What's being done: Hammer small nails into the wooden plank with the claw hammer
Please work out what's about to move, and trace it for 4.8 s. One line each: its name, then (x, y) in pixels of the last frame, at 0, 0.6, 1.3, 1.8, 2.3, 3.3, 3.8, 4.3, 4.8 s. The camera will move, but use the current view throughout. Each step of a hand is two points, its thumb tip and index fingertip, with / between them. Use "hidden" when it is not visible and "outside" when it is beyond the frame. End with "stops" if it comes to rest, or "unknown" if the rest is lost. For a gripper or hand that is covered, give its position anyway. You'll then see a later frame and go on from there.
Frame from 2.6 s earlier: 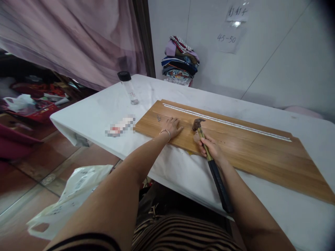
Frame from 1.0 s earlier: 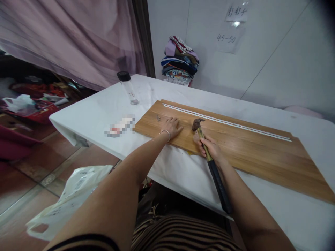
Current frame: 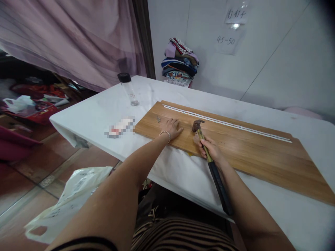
claw hammer with yellow and black handle: (211, 162) (211, 162) (210, 162) (192, 149) (171, 152) (174, 154) stops
left hand: (182, 128)/(180, 125) (182, 128)/(180, 125) (189, 131)/(191, 134) (193, 116)/(194, 127) (188, 121)/(190, 132) (192, 126)/(192, 137) stops
right hand: (198, 140)/(200, 141) (198, 139)/(201, 141) (202, 140)/(199, 136) (206, 139)/(203, 130) (237, 141)/(237, 142) stops

